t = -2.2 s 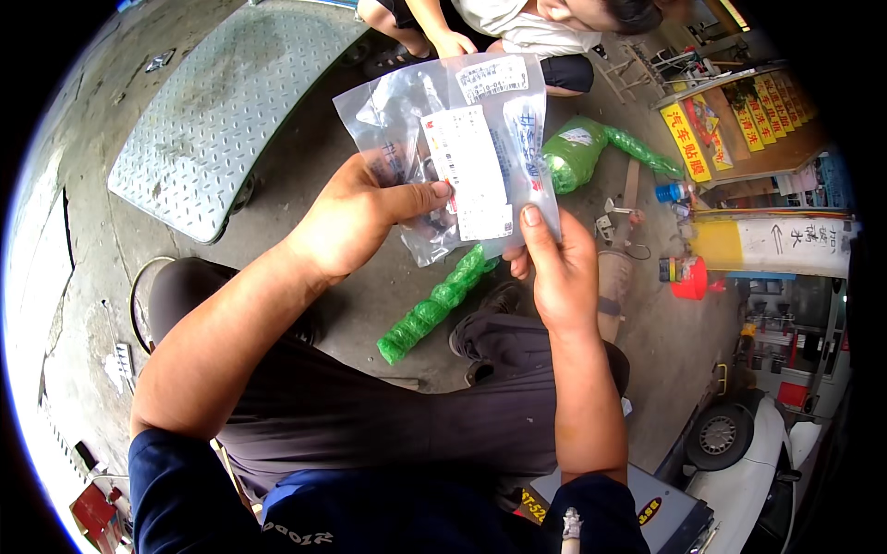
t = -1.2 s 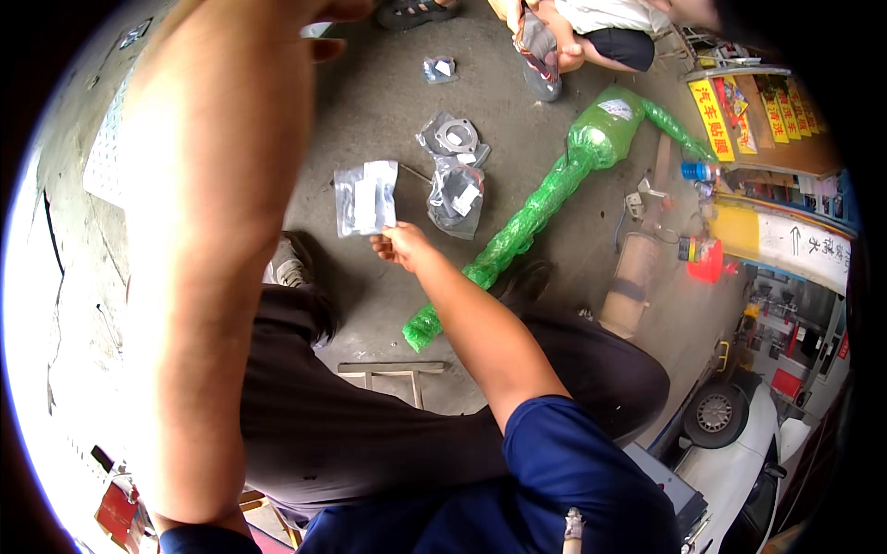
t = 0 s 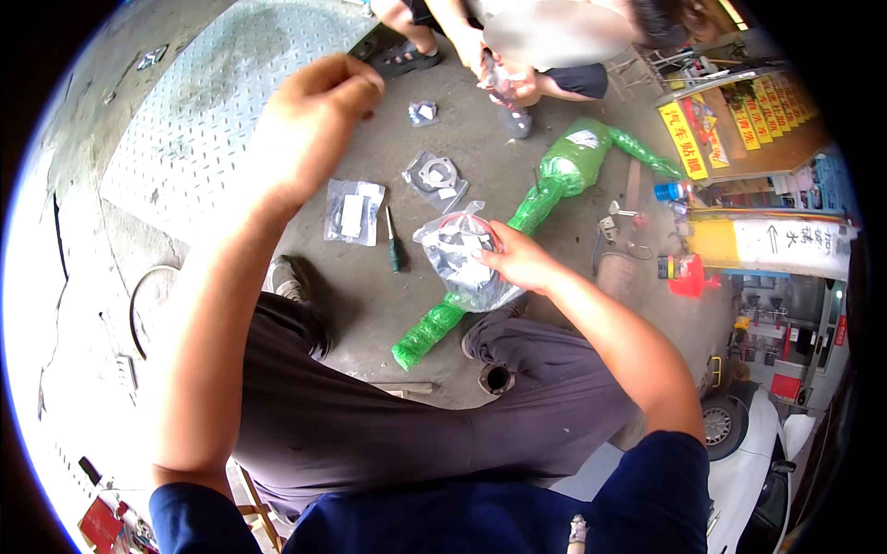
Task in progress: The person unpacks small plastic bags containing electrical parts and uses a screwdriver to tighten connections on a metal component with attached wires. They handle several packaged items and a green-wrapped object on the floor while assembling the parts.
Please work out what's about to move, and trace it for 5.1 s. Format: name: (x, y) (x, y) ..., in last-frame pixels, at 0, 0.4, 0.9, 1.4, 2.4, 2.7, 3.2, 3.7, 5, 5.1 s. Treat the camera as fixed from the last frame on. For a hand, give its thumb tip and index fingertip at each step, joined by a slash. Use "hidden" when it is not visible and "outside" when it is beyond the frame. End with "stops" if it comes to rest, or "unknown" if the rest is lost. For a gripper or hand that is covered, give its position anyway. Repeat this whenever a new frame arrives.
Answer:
clear zip bag for the sensor cables: (468, 258) (628, 385) (597, 337) (633, 328) (614, 327) (602, 324) (609, 330) (620, 331) (590, 358) (592, 358)
metal sensor probes with orange and grey cables: (466, 253) (631, 378) (601, 335) (635, 325) (614, 327) (601, 322) (607, 326) (619, 329) (591, 355) (594, 355)
left hand: (370, 80)/(374, 92) (501, 229)/(487, 206) (520, 226)/(492, 202) (516, 255)/(536, 224) (497, 226)/(504, 227) (493, 215)/(496, 222) (498, 224)/(500, 223) (514, 241)/(515, 240) (513, 221)/(511, 245) (517, 227)/(514, 245)
right hand: (475, 255)/(475, 240) (550, 265)/(537, 234) (557, 254)/(545, 227) (542, 279)/(526, 248) (579, 263)/(549, 234) (577, 260)/(548, 240) (583, 257)/(553, 253) (596, 252)/(555, 232) (562, 249)/(525, 253) (563, 248)/(528, 257)

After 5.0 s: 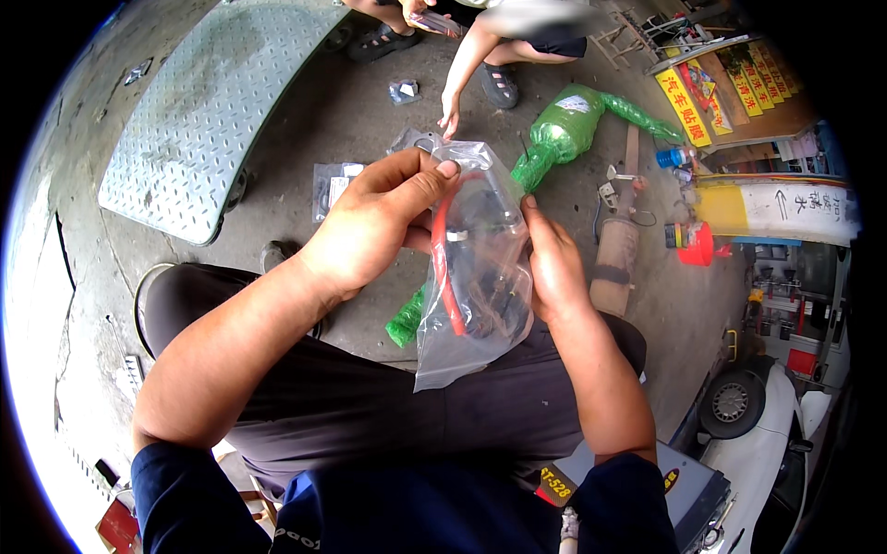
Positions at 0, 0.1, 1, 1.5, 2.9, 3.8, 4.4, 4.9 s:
clear zip bag for the sensor cables: (474, 263) (477, 261) (446, 242) (447, 232) (474, 239) (416, 244) (447, 241) (463, 263)
metal sensor probes with orange and grey cables: (475, 259) (478, 257) (443, 236) (446, 228) (476, 235) (414, 241) (444, 237) (450, 237)
left hand: (451, 163)/(458, 190) (456, 168)/(461, 190) (434, 213)/(430, 187) (436, 207)/(437, 168) (463, 211)/(456, 200) (451, 283)/(444, 277) (472, 272)/(458, 280) (460, 291)/(445, 294)
right hand: (532, 199)/(494, 208) (534, 198)/(497, 211) (533, 198)/(517, 194) (498, 232)/(512, 221) (504, 215)/(494, 232) (443, 253)/(439, 271) (466, 252)/(460, 264) (469, 280)/(471, 283)

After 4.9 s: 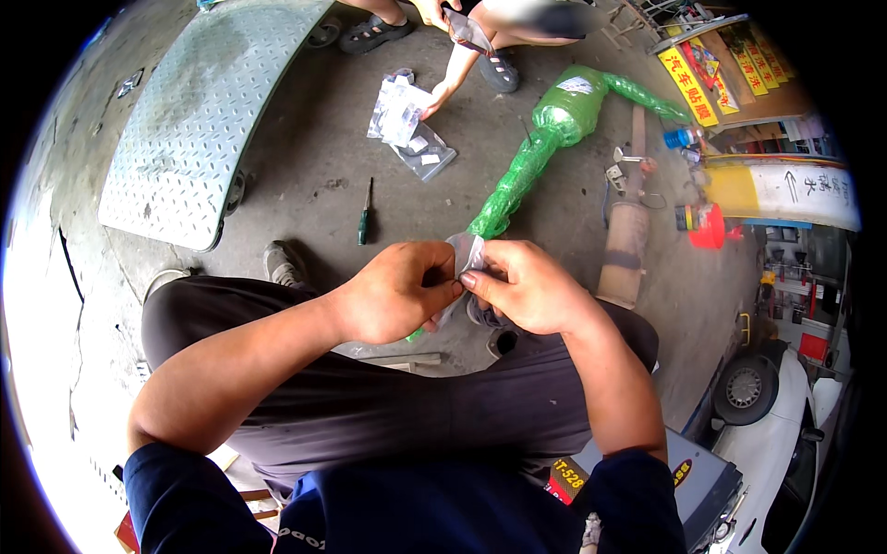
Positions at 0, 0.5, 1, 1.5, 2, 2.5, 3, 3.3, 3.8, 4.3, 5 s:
clear zip bag for the sensor cables: (462, 260) (464, 258) (417, 233) (437, 240) (461, 227) (484, 214) (494, 196) (465, 154) (168, 195) hidden hidden
metal sensor probes with orange and grey cables: (446, 234) (451, 233) (406, 229) (416, 235) (449, 213) (466, 196) (487, 180) (485, 167) (512, 202) (462, 232) (447, 226)
left hand: (458, 290)/(443, 294) (429, 265)/(413, 259) (461, 284)/(447, 281) (472, 292)/(452, 294) (374, 134)/(376, 138) (333, 114)/(348, 136) (395, 149)/(392, 172) (352, 85)/(344, 112) (100, 166)/(99, 174) (343, 188)/(342, 131) (430, 203)/(437, 202)
right hand: (468, 277)/(470, 280) (505, 256)/(517, 248) (451, 280)/(460, 284) (437, 282)/(442, 264) (493, 231)/(481, 184) (548, 224)/(528, 161) (549, 216)/(545, 168) (535, 217)/(531, 177) (586, 225)/(575, 213) (537, 238)/(506, 209) (568, 203)/(539, 194)

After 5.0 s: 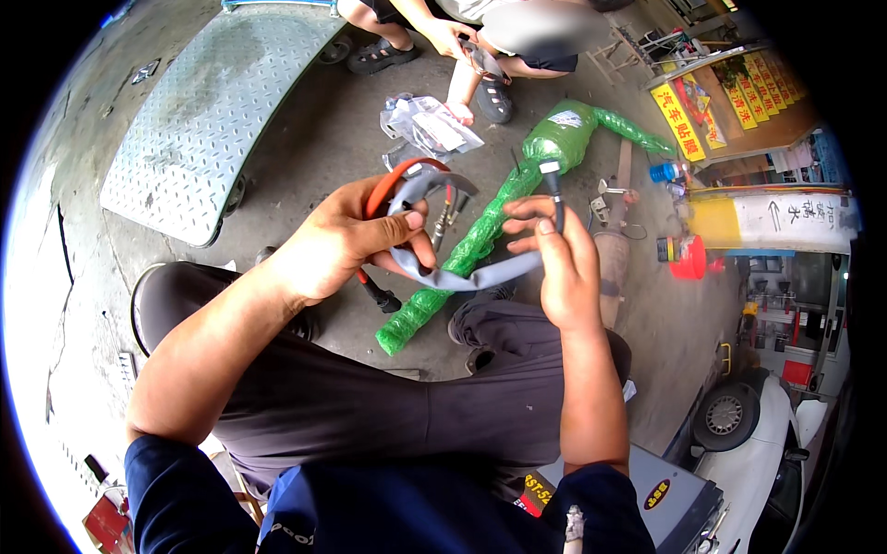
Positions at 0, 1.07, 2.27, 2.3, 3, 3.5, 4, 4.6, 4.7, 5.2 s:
metal sensor probes with orange and grey cables: (437, 233) (492, 252) (365, 249) (361, 250) (315, 225) (307, 228) (319, 219) (324, 229) (329, 235) (369, 248)
cigarette: (572, 528) (572, 528) (572, 528) (572, 528) (558, 449) (569, 384) (446, 269) (405, 282) (403, 288) (450, 257)
left hand: (424, 209)/(429, 211) (449, 336)/(463, 298) (352, 139)/(402, 184) (351, 139)/(403, 185) (311, 110)/(370, 143) (308, 109)/(367, 137) (280, 110)/(365, 119) (333, 162)/(381, 170) (360, 177)/(393, 181) (409, 238)/(418, 237)
right hand: (545, 218)/(520, 210) (516, 210)/(478, 199) (559, 270)/(522, 268) (576, 277)/(527, 271) (571, 495)/(508, 498) (572, 429)/(555, 399) (453, 280)/(441, 263) (427, 295)/(403, 282) (427, 307)/(403, 293) (484, 266)/(453, 246)

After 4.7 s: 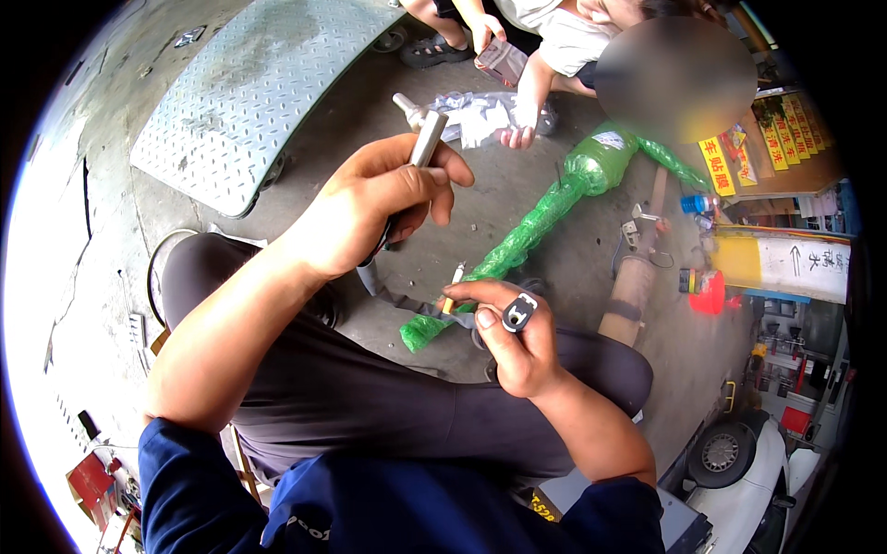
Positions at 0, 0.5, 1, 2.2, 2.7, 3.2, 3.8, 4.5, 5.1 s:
metal sensor probes with orange and grey cables: (392, 224) (430, 244) (444, 237) (469, 261) (455, 263) (453, 265) (463, 273) (463, 283) (482, 318)
cigarette: (453, 288) (508, 262) (560, 246) (554, 247) (557, 246) (548, 238) (547, 241) (536, 242) (512, 247)
left hand: (440, 170)/(466, 180) (477, 239)/(481, 239) (484, 290)/(457, 258) (463, 310)/(460, 294) (450, 311)/(453, 303) (454, 313)/(454, 299) (472, 330)/(464, 309) (478, 353)/(465, 318) (474, 354)/(463, 323)
right hand: (480, 311)/(456, 293) (539, 277)/(510, 253) (597, 268)/(566, 235) (596, 279)/(557, 240) (604, 276)/(565, 234) (595, 270)/(557, 227) (595, 264)/(557, 229) (587, 259)/(547, 231) (559, 247)/(522, 233)

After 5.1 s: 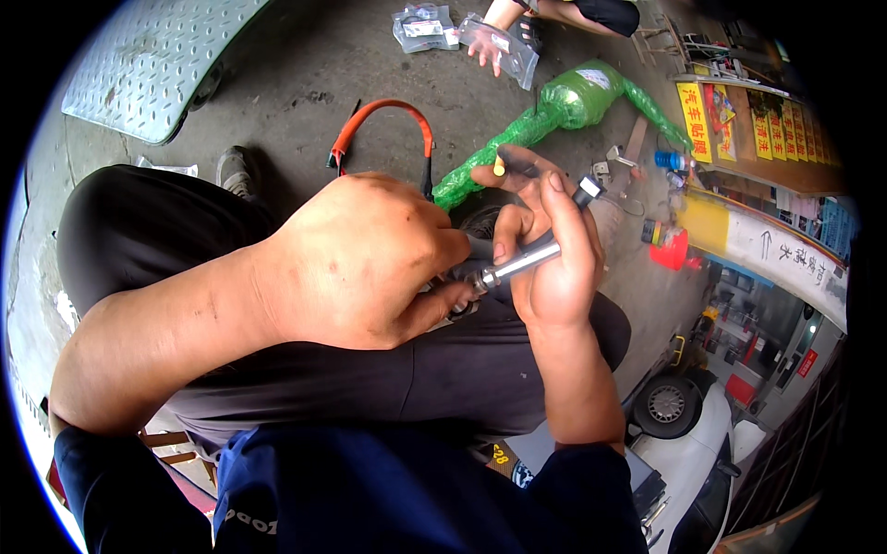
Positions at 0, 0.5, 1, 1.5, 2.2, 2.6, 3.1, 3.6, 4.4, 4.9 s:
metal sensor probes with orange and grey cables: (450, 256) (471, 277) (436, 229) (404, 175) (452, 187) (435, 159) (353, 81) (234, 72) (246, 124) (348, 109)
cigarette: (499, 166) (472, 169) hidden hidden hidden (607, 406) (602, 427) (547, 415) (495, 195) (442, 220)
left hand: (437, 303)/(424, 262) (453, 312)/(416, 305) (448, 204)/(426, 251) (374, 107)/(361, 146) (408, 140)/(406, 155) (428, 133)/(420, 151) (388, 40)/(391, 70) (301, 3)/(314, 34) (245, 38)/(322, 15) (348, 94)/(441, 1)
right hand: (560, 174)/(510, 151) (534, 173)/(485, 161) (515, 170)/(474, 157) (552, 151)/(509, 175) (580, 202)/(535, 165) (631, 422)/(618, 430) (626, 479)/(628, 498) (576, 479)/(581, 489) (572, 225)/(500, 190) (448, 230)/(458, 222)

